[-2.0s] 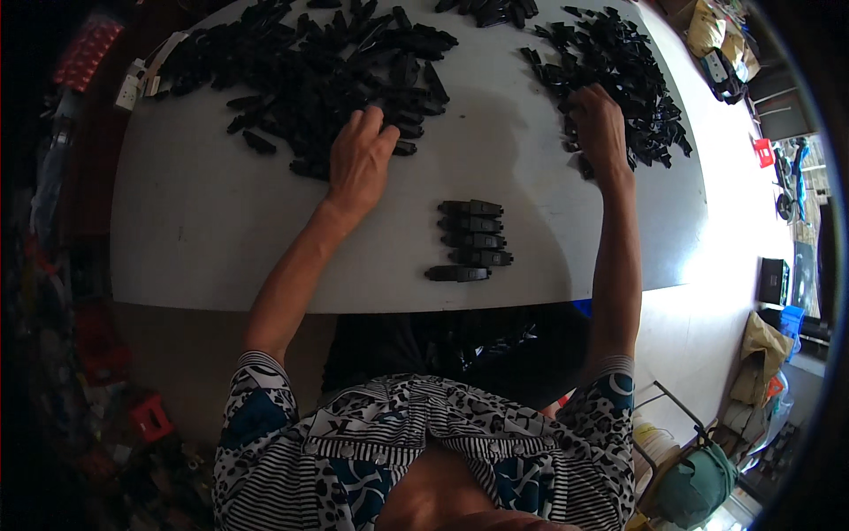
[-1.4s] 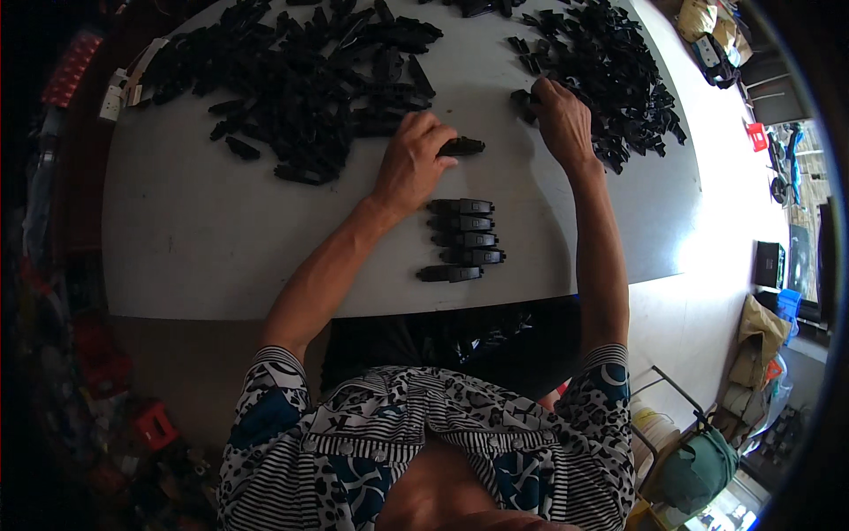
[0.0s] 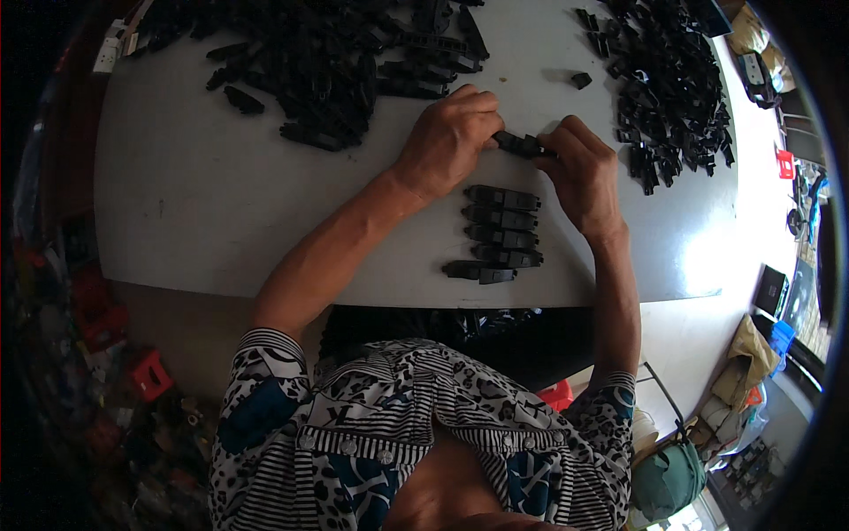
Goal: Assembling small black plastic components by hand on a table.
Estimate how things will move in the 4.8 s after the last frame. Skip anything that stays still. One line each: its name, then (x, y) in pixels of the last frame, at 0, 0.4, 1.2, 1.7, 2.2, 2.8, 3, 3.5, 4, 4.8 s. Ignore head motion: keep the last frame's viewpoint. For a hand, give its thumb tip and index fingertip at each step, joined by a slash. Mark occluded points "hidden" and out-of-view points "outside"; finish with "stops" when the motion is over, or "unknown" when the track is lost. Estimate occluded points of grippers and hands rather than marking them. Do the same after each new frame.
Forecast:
long black plastic housing: (515, 143) (514, 148) (511, 183) stops
long black plastic housing: hidden hidden (498, 142) (498, 138) (496, 148) (491, 162) stops
long black plastic housing: hidden hidden hidden hidden hidden (482, 113) (493, 119) (496, 122) (503, 141) (503, 141)
long black plastic housing: hidden hidden hidden hidden hidden (494, 85) (494, 85) (494, 85) (493, 81) (508, 68)
small black plastic clip: (580, 80) (580, 80) (580, 80) (580, 80) (580, 80) (580, 81) (539, 107) (518, 119) hidden hidden
left hand: (488, 143)/(499, 128) (489, 148)/(500, 134) (481, 139)/(485, 111) (474, 138)/(473, 116) (478, 145)/(485, 128) (462, 108)/(472, 88) (469, 119)/(474, 97) (471, 122)/(475, 105) (473, 106)/(475, 82) (509, 87)/(509, 70)
right hand: (539, 162)/(547, 149) (533, 165)/(540, 154) (553, 127)/(557, 102) (527, 143)/(531, 124) (515, 150)/(518, 139) (580, 91)/(579, 78) (536, 116)/(546, 104) (518, 134)/(528, 123) (583, 45)/(592, 33) (570, 91)/(562, 79)

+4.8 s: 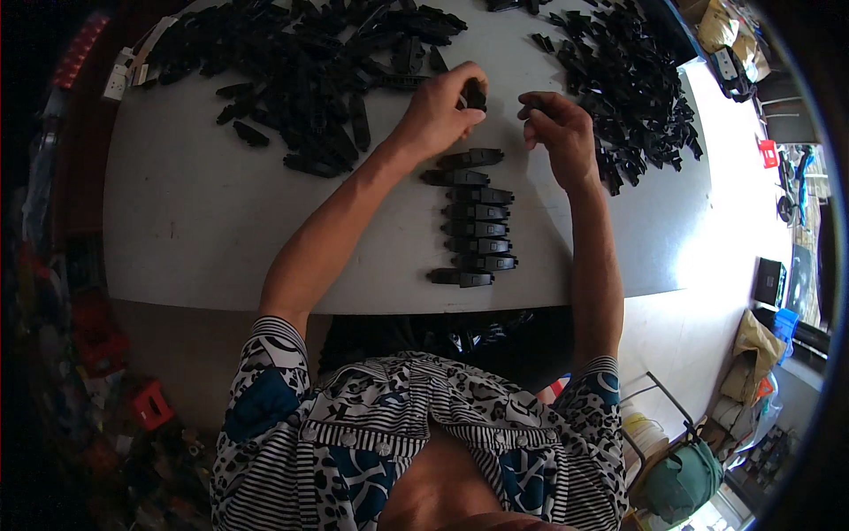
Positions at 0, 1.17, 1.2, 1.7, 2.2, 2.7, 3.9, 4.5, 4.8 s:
long black plastic housing: (474, 97) (465, 131) (466, 131) (467, 132) (482, 153) stops
long black plastic housing: hidden hidden hidden hidden hidden hidden hidden (445, 79) (461, 111)
left hand: (477, 115)/(476, 99) (448, 140)/(450, 117) (449, 141)/(452, 117) (452, 139)/(452, 122) (445, 120)/(450, 97) (454, 105)/(459, 82) (459, 125)/(462, 108) (429, 78)/(451, 64) (459, 116)/(465, 99)
right hand: (531, 112)/(523, 102) (494, 135)/(495, 123) (495, 134)/(496, 123) (497, 136)/(500, 128) (526, 62)/(529, 50) (544, 66)/(540, 54) (496, 123)/(504, 113) (575, 66)/(575, 61) (559, 72)/(551, 61)

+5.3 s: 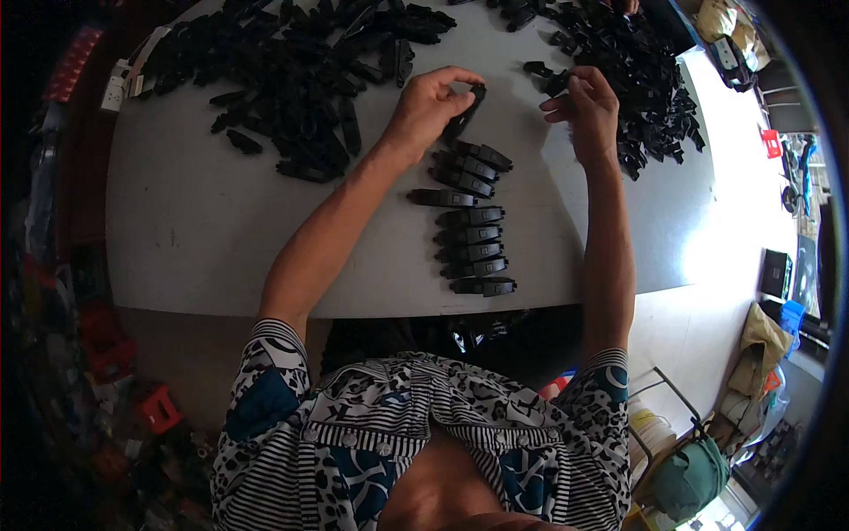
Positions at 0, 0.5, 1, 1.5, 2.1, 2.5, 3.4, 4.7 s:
long black plastic housing: (464, 112) (467, 108) (466, 117) (466, 127) (512, 175) stops
long black plastic housing: hidden hidden hidden hidden hidden (462, 98) (466, 114) (482, 147)
long black plastic housing: hidden hidden hidden hidden (434, 75) (449, 68) (449, 68) (452, 62)
left hand: (476, 101)/(480, 81) (473, 104)/(474, 94) (452, 125)/(457, 104) (456, 129)/(463, 113) (427, 76)/(417, 58) (452, 103)/(451, 90) (450, 122)/(457, 104) (458, 65)/(450, 52)
right hand: (567, 75)/(561, 73) (510, 113)/(504, 99) (496, 123)/(500, 104) (479, 134)/(486, 122) (521, 66)/(516, 54) (506, 108)/(505, 91) (574, 98)/(573, 92) (565, 86)/(557, 77)

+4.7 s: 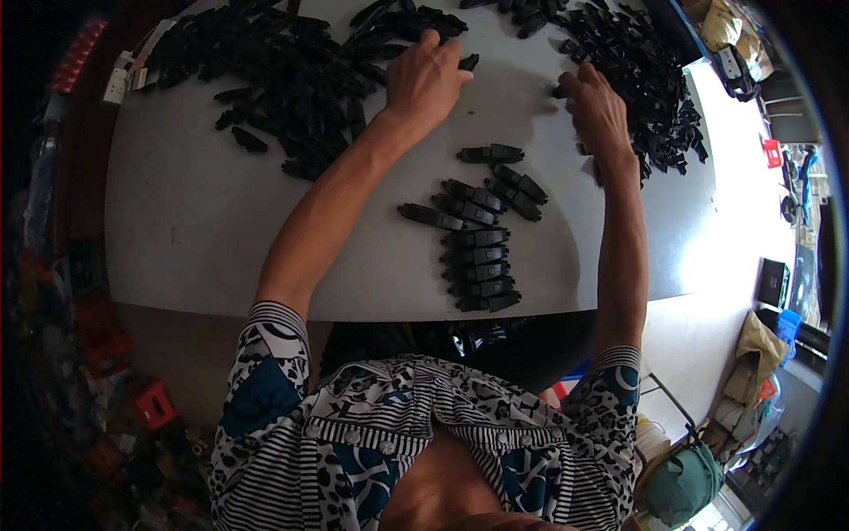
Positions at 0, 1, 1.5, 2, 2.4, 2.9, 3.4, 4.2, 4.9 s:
long black plastic housing: (462, 66) (462, 97) (465, 99) (475, 105) (474, 111) (470, 112) (470, 120) (474, 131) (474, 131)
bunch of black plastic assemblies: (524, 12) (524, 12) (524, 12) (524, 12) (524, 12) (524, 12) (524, 12) outside (505, 9)
left hand: (467, 70)/(460, 57) (456, 111)/(472, 93) (465, 109)/(464, 100) (459, 114)/(462, 95) (459, 119)/(462, 100) (456, 120)/(459, 102) (460, 126)/(458, 108) outside outside
right hand: (573, 95)/(565, 86) (542, 95)/(536, 90) (509, 102)/(509, 82) (502, 112)/(498, 89) (500, 115)/(501, 98) (497, 121)/(496, 105) (509, 87)/(509, 74) outside outside

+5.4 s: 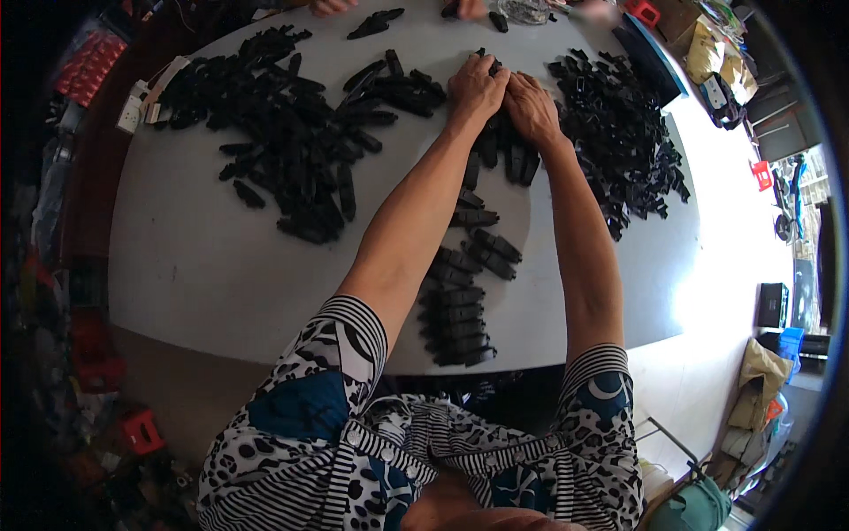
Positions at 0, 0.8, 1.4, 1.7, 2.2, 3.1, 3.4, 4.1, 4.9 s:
bunch of black plastic assemblies: (501, 139) (483, 250) (500, 358) (506, 381) hidden hidden hidden hidden hidden
left hand: (511, 68)/(491, 57) (485, 200)/(493, 142) (508, 306)/(507, 256) (500, 389)/(514, 351) (474, 235)/(490, 202) (459, 396)/(483, 378) (319, 179)/(312, 143) (425, 216)/(419, 176) (447, 180)/(454, 155)
right hand: (503, 92)/(501, 71) (499, 180)/(502, 143) (514, 300)/(517, 262) (508, 375)/(518, 349) (505, 212)/(508, 185) (519, 409)/(515, 400) (567, 269)/(571, 253) (518, 235)/(522, 203) (508, 197)/(506, 172)

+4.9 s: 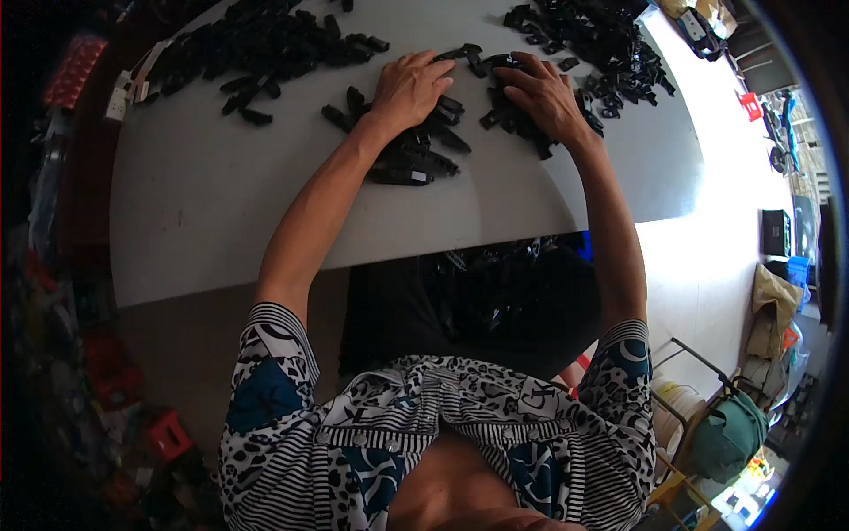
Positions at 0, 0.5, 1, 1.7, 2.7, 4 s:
long black plastic housing: hidden hidden (416, 184) (452, 204) (461, 213) (458, 210)
left hand: (447, 81)/(450, 61) (395, 128)/(392, 120) (412, 197)/(412, 176) (437, 218)/(437, 200) (444, 220)/(447, 205) (440, 184)/(441, 166)
right hand: (507, 89)/(501, 69) (555, 155)/(557, 144) (536, 162)/(536, 152) (508, 196)/(508, 178) (476, 221)/(475, 207) (491, 189)/(493, 168)

